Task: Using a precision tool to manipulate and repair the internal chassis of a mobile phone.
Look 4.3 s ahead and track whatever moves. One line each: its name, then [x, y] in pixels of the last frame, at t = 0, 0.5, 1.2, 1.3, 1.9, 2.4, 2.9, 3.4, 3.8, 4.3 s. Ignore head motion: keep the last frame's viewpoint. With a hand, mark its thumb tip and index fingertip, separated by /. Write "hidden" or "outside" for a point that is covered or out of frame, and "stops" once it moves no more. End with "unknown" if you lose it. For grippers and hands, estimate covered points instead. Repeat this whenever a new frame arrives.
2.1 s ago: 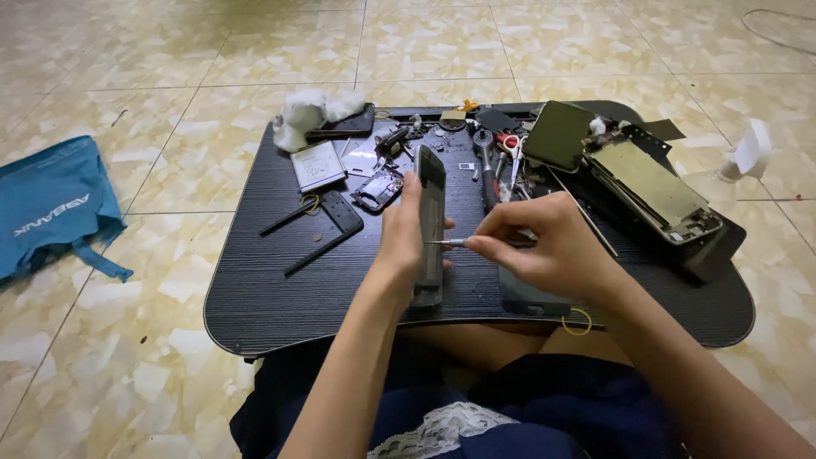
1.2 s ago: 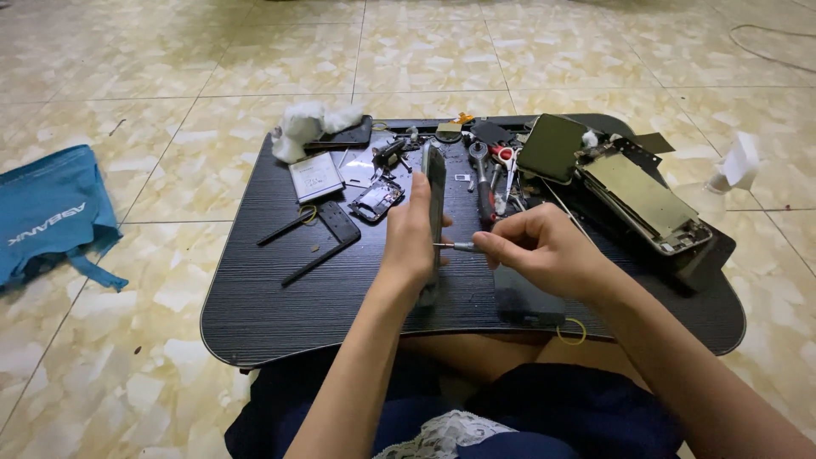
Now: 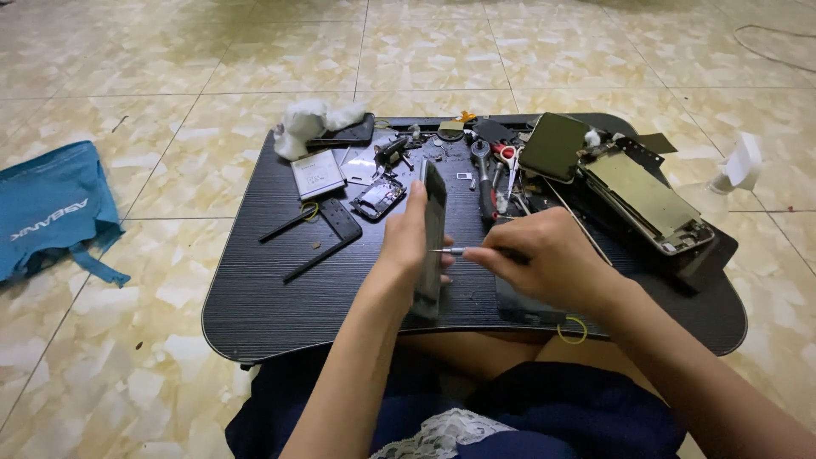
right hand: [471, 253]/[489, 260] [478, 247]/[485, 274] [483, 244]/[488, 267] [483, 246]/[486, 266] [475, 254]/[477, 258] [480, 255]/[487, 278] [478, 248]/[487, 267] [475, 260]/[473, 252] [474, 257]/[482, 263] [479, 258]/[482, 260]

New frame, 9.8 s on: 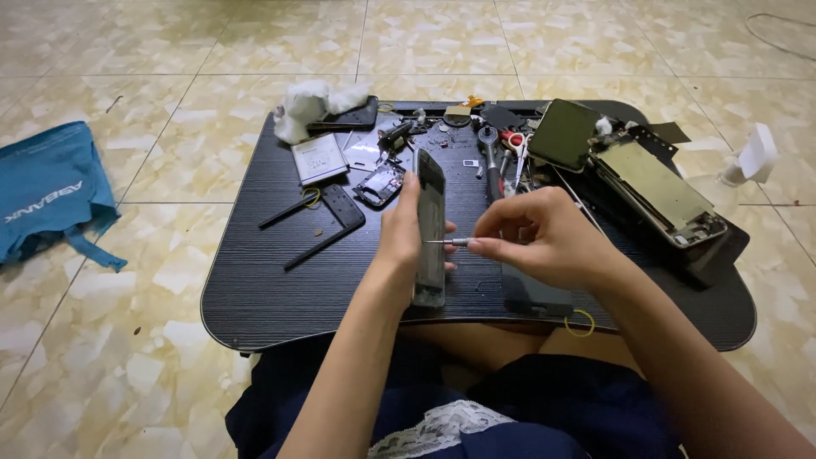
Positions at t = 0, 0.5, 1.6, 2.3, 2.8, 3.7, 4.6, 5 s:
gray phone chassis: [430, 228] [429, 227] [346, 185] [343, 162] [359, 170] [400, 203] [416, 222] [413, 231]
silver precision screwdriver: [471, 242] [472, 240] [422, 127] [398, 116] [412, 111] [425, 211] [453, 231] [458, 238]
left hand: [406, 170]/[433, 205] [405, 168]/[433, 201] [301, 134]/[356, 161] [299, 117]/[357, 141] [306, 125]/[371, 136] [341, 155]/[410, 179] [397, 169]/[411, 215] [397, 175]/[403, 216]
right hand: [477, 244]/[474, 243] [480, 246]/[476, 240] [427, 131]/[422, 120] [399, 111]/[395, 116] [418, 119]/[416, 107] [433, 217]/[425, 210] [456, 231]/[456, 244] [453, 237]/[449, 246]

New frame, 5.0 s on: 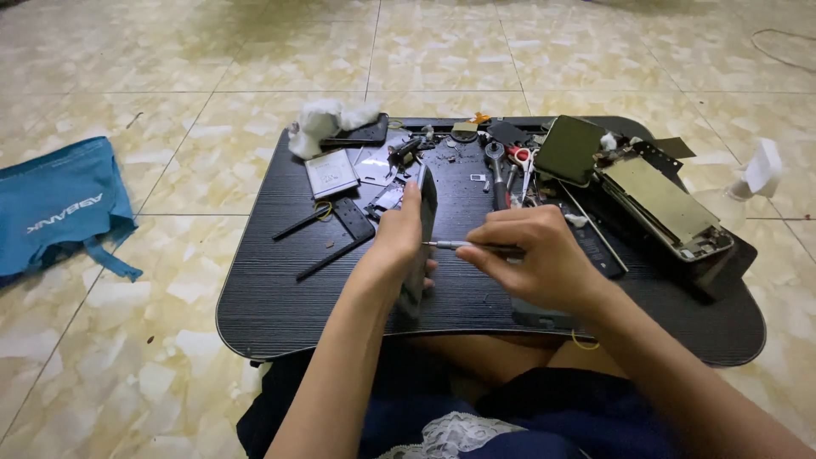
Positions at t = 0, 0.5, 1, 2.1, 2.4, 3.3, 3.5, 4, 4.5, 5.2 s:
gray phone chassis: [422, 238] [433, 229] [439, 235] [433, 233] [430, 235] [430, 235] [431, 237] [429, 239] [425, 237] [422, 238]
left hand: [407, 183]/[412, 224] [418, 179]/[425, 224] [421, 184]/[431, 229] [416, 183]/[430, 228] [415, 184]/[427, 226] [412, 184]/[425, 224] [415, 187]/[425, 226] [412, 185]/[420, 225] [408, 185]/[419, 226] [390, 188]/[415, 224]
right hand: [463, 243]/[459, 253] [480, 238]/[487, 273] [479, 259]/[481, 245] [472, 233]/[464, 240] [473, 258]/[462, 210] [467, 233]/[471, 251] [474, 237]/[482, 252] [469, 240]/[475, 251] [467, 251]/[475, 257] [465, 238]/[478, 272]

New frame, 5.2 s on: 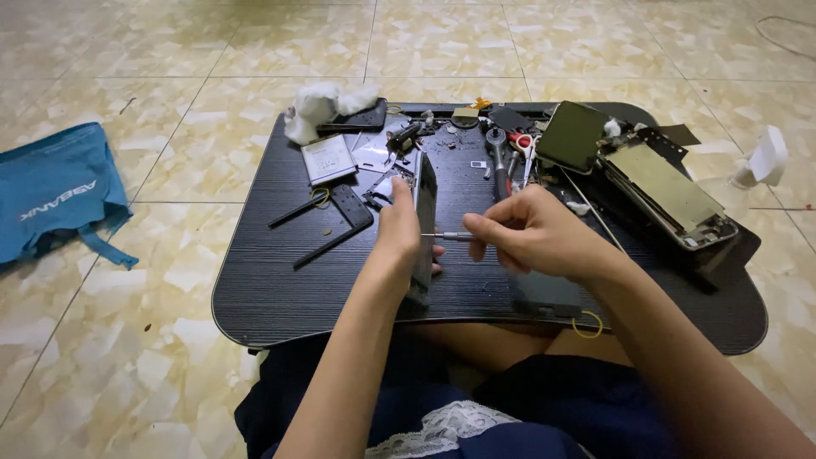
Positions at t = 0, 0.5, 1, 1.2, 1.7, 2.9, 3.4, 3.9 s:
left hand: [392, 175]/[416, 213] [372, 176]/[415, 209] [371, 174]/[424, 212] [373, 175]/[424, 212] [370, 176]/[427, 212] [377, 173]/[427, 212] [377, 174]/[429, 212] [365, 174]/[419, 204]
right hand: [468, 227]/[480, 261] [472, 224]/[475, 246] [470, 230]/[474, 256] [465, 242]/[470, 244] [465, 243]/[467, 234] [461, 240]/[458, 234] [473, 233]/[469, 244] [479, 228]/[473, 236]

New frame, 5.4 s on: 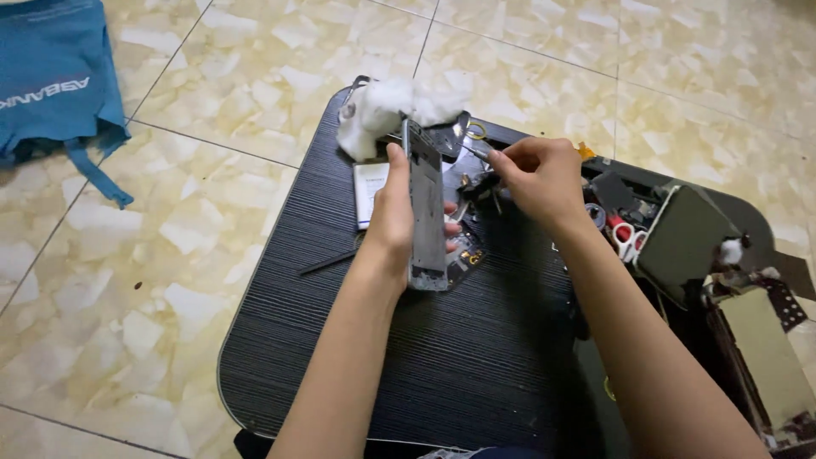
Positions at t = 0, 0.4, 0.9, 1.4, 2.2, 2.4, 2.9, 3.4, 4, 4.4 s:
gray phone chassis: [426, 207] [424, 209] [428, 210] [427, 208] [428, 211] [430, 213] [431, 215] [450, 217] [515, 252] [523, 264]
silver precision screwdriver: [490, 159] [487, 161] [490, 170] [496, 149] hidden hidden hidden hidden [572, 257] [606, 266]
left hand: [387, 144]/[440, 180] [383, 148]/[438, 183] [388, 148]/[442, 185] [392, 148]/[441, 185] [399, 145]/[441, 184] [401, 145]/[442, 186] [404, 149]/[444, 189] [423, 153]/[465, 193] [510, 190]/[515, 220] [519, 203]/[526, 237]
right hand: [495, 157]/[498, 161] [493, 160]/[496, 159] [492, 177]/[497, 167] [502, 155]/[502, 151] [484, 171]/[466, 149] [476, 182]/[466, 148] [475, 183]/[455, 149] [531, 213]/[506, 177] [590, 270]/[570, 249] [612, 275]/[604, 264]

